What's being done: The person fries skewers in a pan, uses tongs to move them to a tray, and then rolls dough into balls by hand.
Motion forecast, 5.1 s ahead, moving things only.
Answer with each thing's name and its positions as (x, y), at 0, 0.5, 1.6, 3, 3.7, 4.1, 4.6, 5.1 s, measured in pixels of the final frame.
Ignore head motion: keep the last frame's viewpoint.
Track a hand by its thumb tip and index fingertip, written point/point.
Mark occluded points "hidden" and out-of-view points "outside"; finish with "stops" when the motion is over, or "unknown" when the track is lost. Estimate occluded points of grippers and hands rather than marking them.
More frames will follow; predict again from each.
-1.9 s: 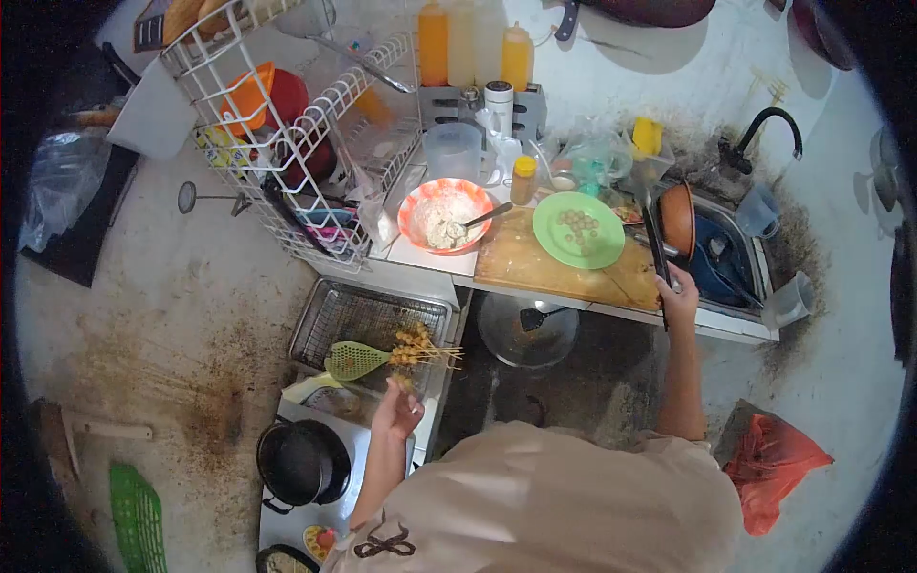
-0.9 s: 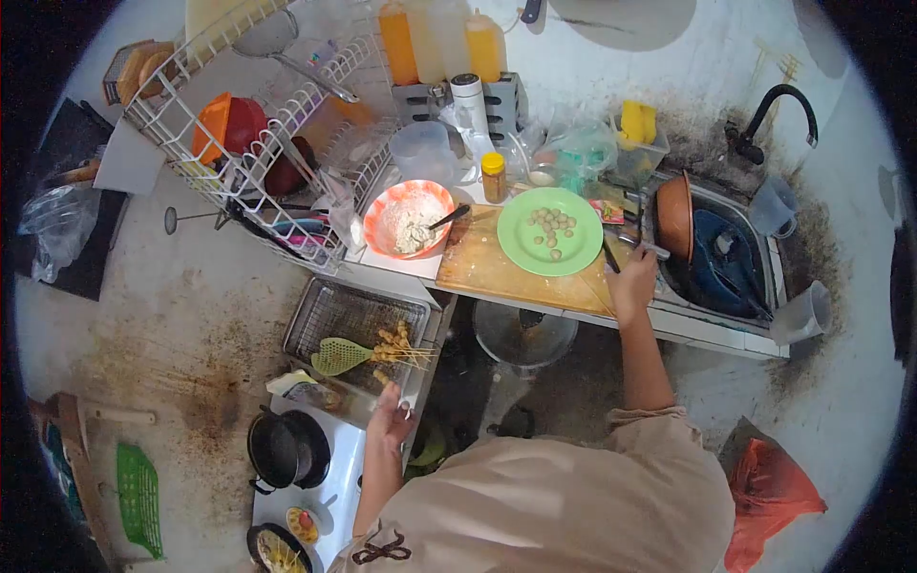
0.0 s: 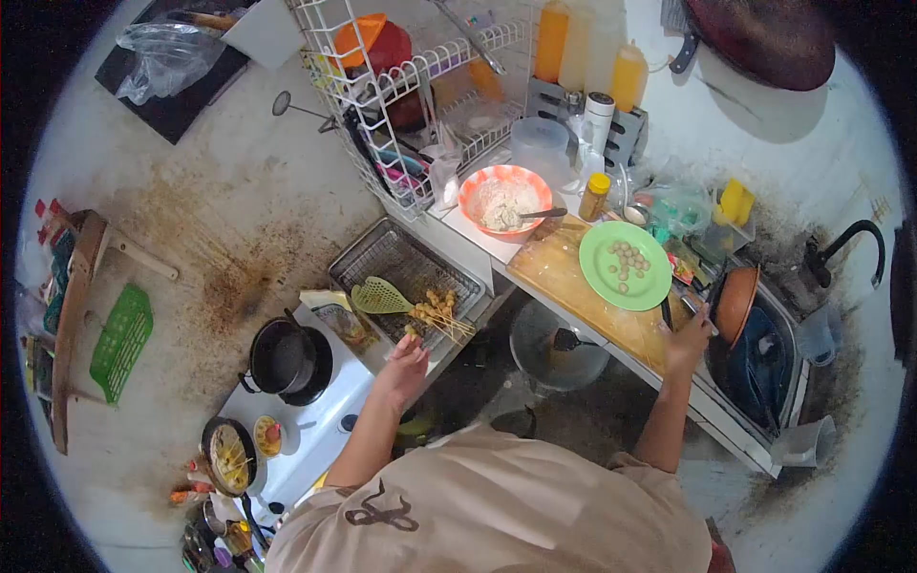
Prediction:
black tongs: (678, 309) (631, 315) stops
green plate of small balls: (625, 265) (625, 265) (625, 265) (624, 264) (626, 266) (640, 264) (658, 205) (549, 131)
left hand: (414, 345)/(409, 333) (399, 331)/(406, 327) (488, 350)/(475, 293) (402, 298)/(445, 284) (427, 249)/(460, 246) (470, 251)/(498, 244) (448, 275)/(472, 262) (391, 299)/(411, 277)
right hand: (668, 324)/(710, 307) (596, 309)/(594, 293) (489, 377)/(483, 309) (657, 289)/(672, 293) (672, 280)/(670, 289) (685, 274)/(683, 280) (708, 208)/(700, 211) (590, 137)/(585, 137)

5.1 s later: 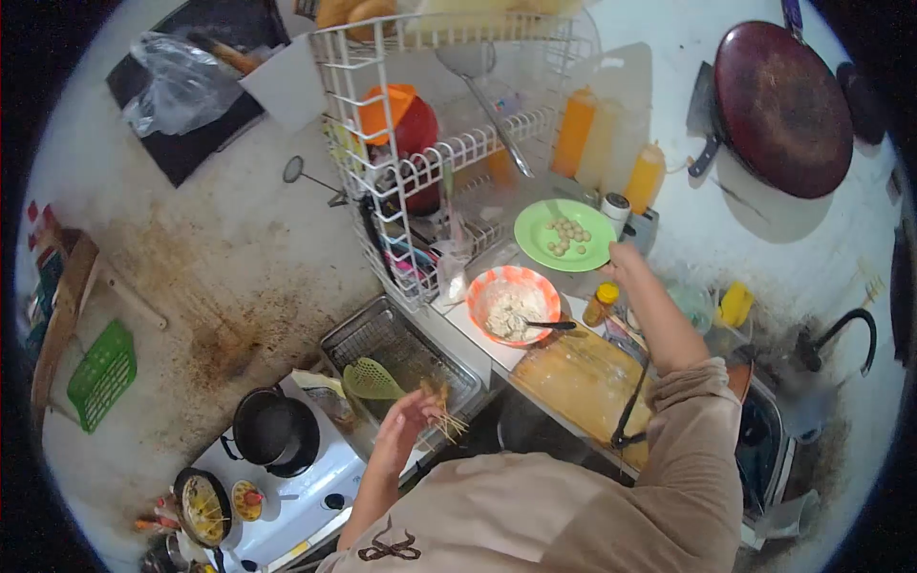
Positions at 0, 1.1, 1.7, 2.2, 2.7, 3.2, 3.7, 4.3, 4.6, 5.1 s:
left hand: (400, 417)/(420, 392) (409, 408)/(414, 410) (391, 402)/(399, 399) (388, 411)/(395, 407) (390, 419)/(398, 414) (378, 423)/(386, 418) (377, 428)/(384, 423) (391, 426)/(396, 422) (385, 433)/(392, 428) (407, 419)/(413, 413)
right hand: (604, 243)/(598, 242) (518, 300)/(509, 296) (565, 237)/(549, 236) (570, 237)/(560, 234) (568, 235)/(560, 232) (514, 321)/(498, 313) (504, 309)/(501, 307) (509, 330)/(490, 318) (500, 319)/(495, 317) (506, 283)/(502, 284)

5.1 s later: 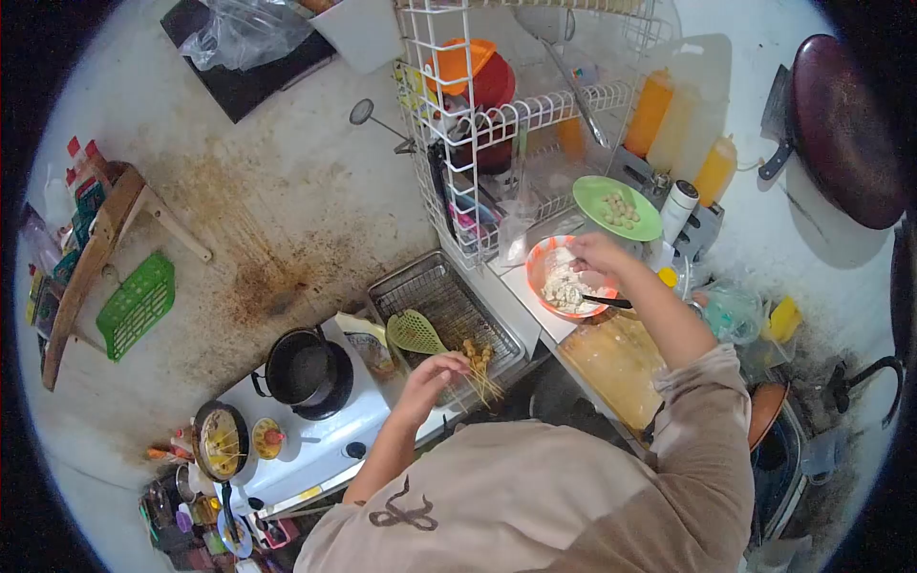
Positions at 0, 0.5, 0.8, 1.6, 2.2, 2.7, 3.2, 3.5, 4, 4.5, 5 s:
white dough ball: (579, 265) (559, 318) (585, 338) (576, 369) hidden hidden hidden hidden hidden hidden hidden
left hand: (450, 375)/(457, 369) (533, 270)/(588, 272) (567, 294)/(604, 298) (561, 321)/(606, 336) (587, 324)/(646, 326) (623, 330)/(675, 337) (651, 371)/(690, 364) (625, 385)/(652, 359) (619, 361)/(665, 362) unknown
right hand: (568, 252)/(564, 252) (569, 320)/(565, 311) (583, 356)/(583, 342) (596, 387)/(594, 370) (566, 425)/(583, 356) (628, 410)/(658, 339) (632, 434)/(655, 362) (626, 437)/(644, 376) (601, 444)/(613, 377) (589, 429)/(600, 361) (597, 426)/(617, 363)

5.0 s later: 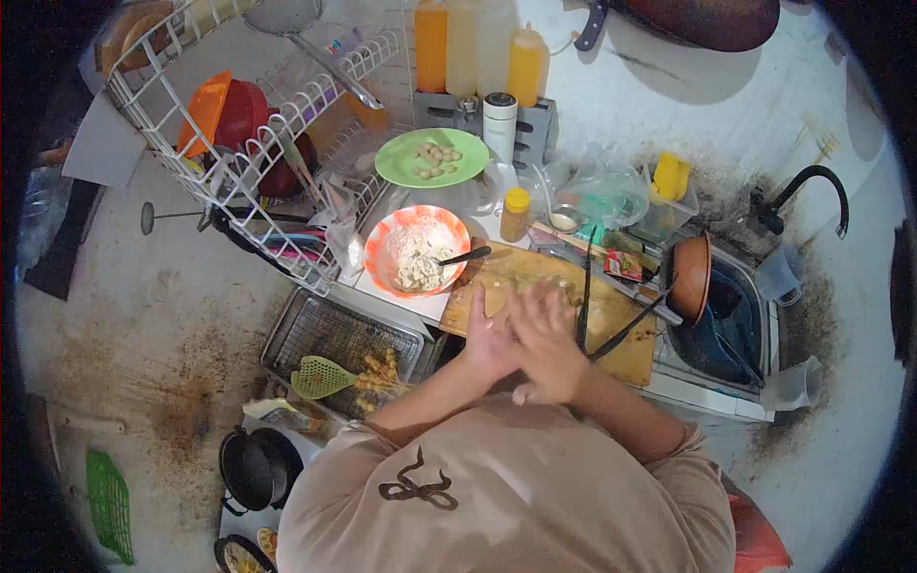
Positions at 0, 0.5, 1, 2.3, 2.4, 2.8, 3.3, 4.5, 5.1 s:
white dough ball: hidden (502, 338) (484, 333) (512, 335) (509, 338) (508, 346) hidden (526, 291) (518, 279)
left hand: (473, 286)/(527, 271) (486, 283)/(545, 278) (456, 279)/(524, 280) (492, 293)/(524, 286) (491, 293)/(520, 280) (484, 296)/(526, 283) (453, 288)/(500, 273) (441, 304)/(476, 295) (390, 327)/(418, 304)
right hand: (511, 397)/(494, 328) (495, 366)/(491, 276) (500, 347)/(495, 317) (520, 340)/(521, 311) (513, 347)/(512, 316) (529, 320)/(523, 306) (496, 363)/(480, 339) (524, 278)/(515, 284) (521, 290)/(516, 266)

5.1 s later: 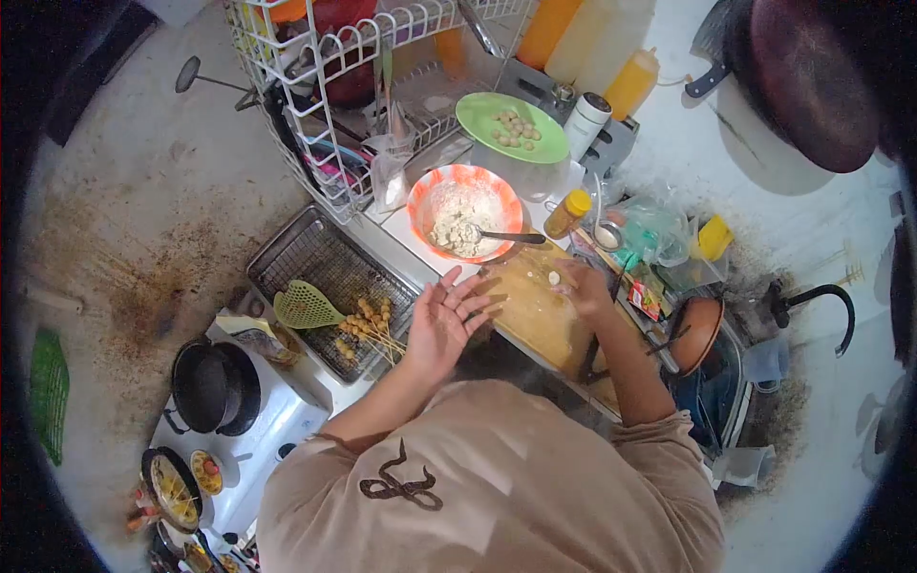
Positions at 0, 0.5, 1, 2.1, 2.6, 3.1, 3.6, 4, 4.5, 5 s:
left hand: (430, 284)/(463, 269) (403, 276)/(430, 259) (367, 286)/(385, 266) (429, 206)/(488, 199) (534, 258)/(594, 264) (545, 272)/(610, 279) (539, 261)/(593, 262) (531, 257)/(585, 248) (663, 353)/(660, 262) (584, 268)/(619, 242)
right hand: (555, 289)/(557, 265) (591, 245)/(592, 233) (450, 240)/(439, 233) (481, 260)/(472, 242) (547, 328)/(565, 272) (528, 388)/(544, 312) (536, 374)/(552, 309) (545, 347)/(598, 278) (650, 372)/(680, 303) (602, 361)/(619, 271)

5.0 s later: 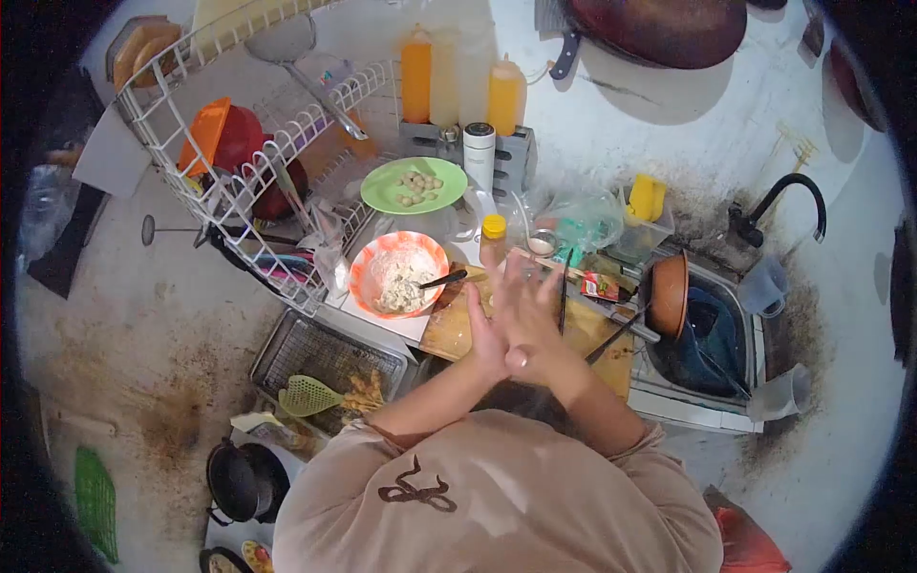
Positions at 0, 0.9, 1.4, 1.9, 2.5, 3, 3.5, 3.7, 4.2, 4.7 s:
white dough ball: hidden (479, 337) (483, 347) hidden hidden hidden (478, 342) (496, 323) hidden hidden
left hand: (462, 286)/(504, 249) (439, 292)/(496, 275) unknown
right hand: (505, 359)/(497, 276) (501, 338)/(501, 321) (500, 347)/(498, 339) (487, 360)/(483, 342) (464, 362)/(461, 301) (457, 355)/(460, 290) (481, 353)/(480, 326) (496, 326)/(494, 314) (535, 301)/(527, 294) (523, 322)/(522, 311)

